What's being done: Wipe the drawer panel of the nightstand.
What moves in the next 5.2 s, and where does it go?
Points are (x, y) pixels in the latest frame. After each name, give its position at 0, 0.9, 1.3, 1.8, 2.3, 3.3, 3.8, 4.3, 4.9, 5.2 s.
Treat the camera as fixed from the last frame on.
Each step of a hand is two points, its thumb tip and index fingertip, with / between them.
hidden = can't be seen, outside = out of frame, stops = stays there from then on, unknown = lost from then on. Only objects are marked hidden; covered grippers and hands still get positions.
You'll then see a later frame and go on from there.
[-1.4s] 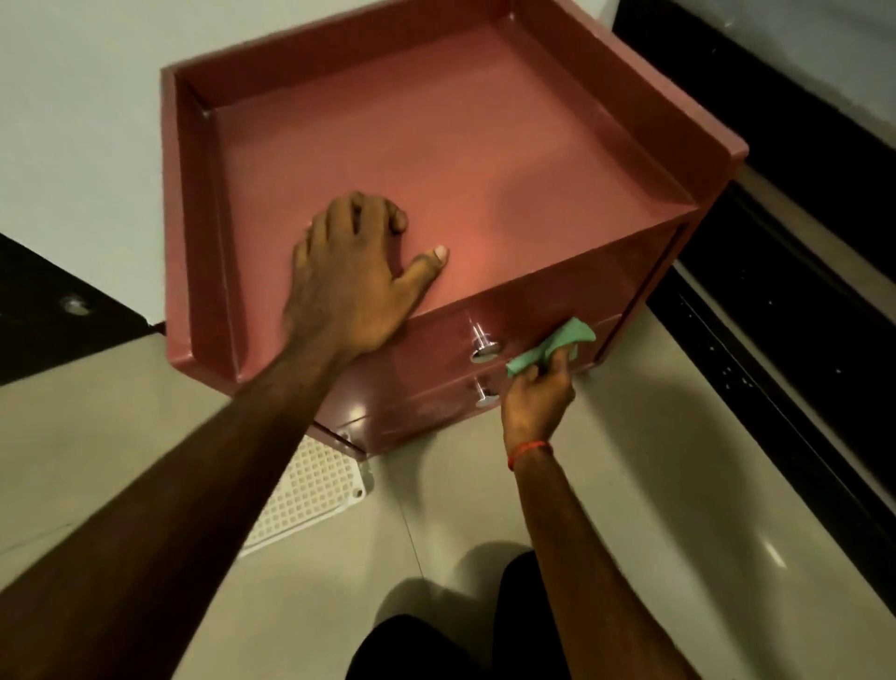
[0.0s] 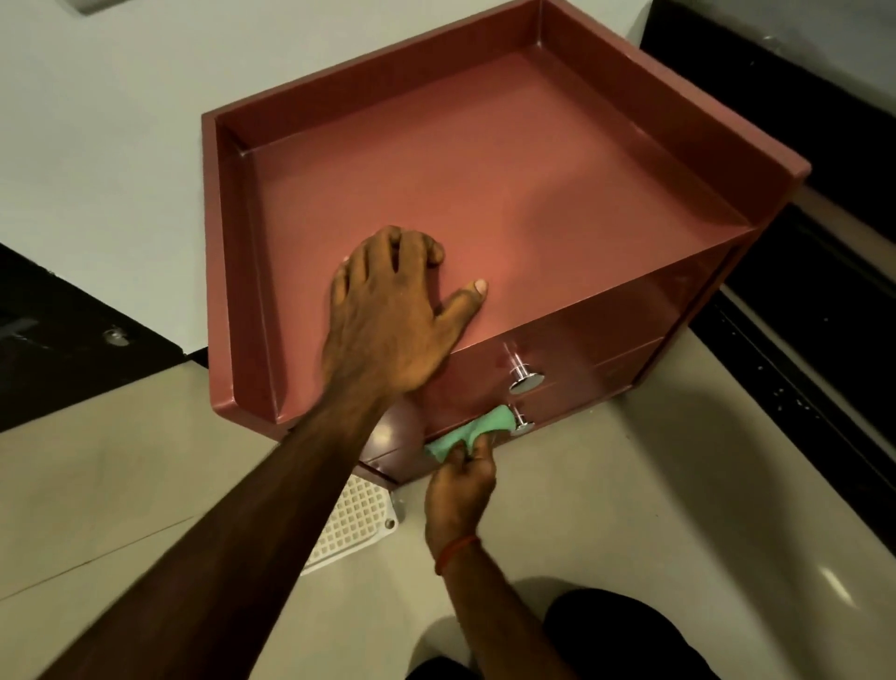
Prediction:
green rag: (472, 432) (547, 411) (497, 502) (527, 421) (720, 260) (725, 144) (559, 28) (736, 160) (429, 80) (272, 181)
left hand: (476, 282)/(434, 262) (477, 281)/(435, 262) (478, 282)/(434, 263) (477, 280)/(434, 263) (480, 279)/(437, 263) (474, 286)/(441, 265) (475, 295)/(439, 276) (475, 294)/(442, 275) (462, 287)/(433, 263) (464, 295)/(435, 324)
right hand: (457, 453)/(465, 432) (534, 422)/(542, 398) (506, 506)/(501, 492) (509, 444)/(510, 415) (709, 259)/(701, 225) (752, 198)/(714, 140) (608, 62)/(569, 63) (766, 205)/(686, 175) (416, 121)/(399, 105) (290, 230)/(272, 225)

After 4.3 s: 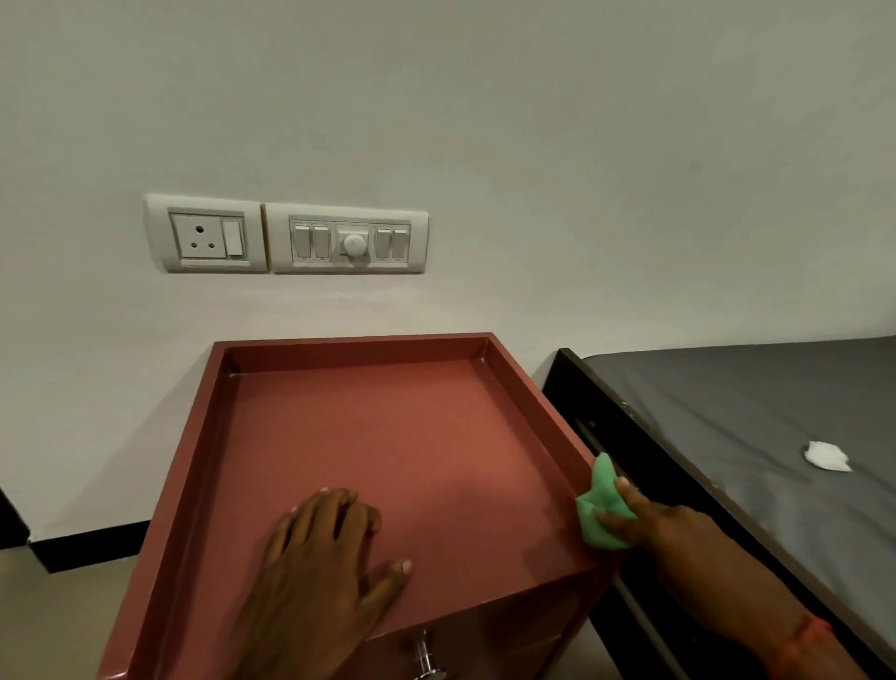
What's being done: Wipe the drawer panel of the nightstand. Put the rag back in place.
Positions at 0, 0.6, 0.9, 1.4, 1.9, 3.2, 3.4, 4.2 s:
green rag: (603, 505) (403, 369) (253, 416) (485, 516) (483, 513) outside outside outside
left hand: (400, 572)/(375, 541) (391, 564)/(370, 528) (392, 575)/(357, 599) (393, 538)/(352, 573) (421, 582)/(371, 571) outside outside outside
right hand: (625, 545)/(572, 506) (386, 393)/(375, 376) (250, 462)/(233, 450) (502, 566)/(465, 545) (496, 536)/(484, 514) outside outside outside

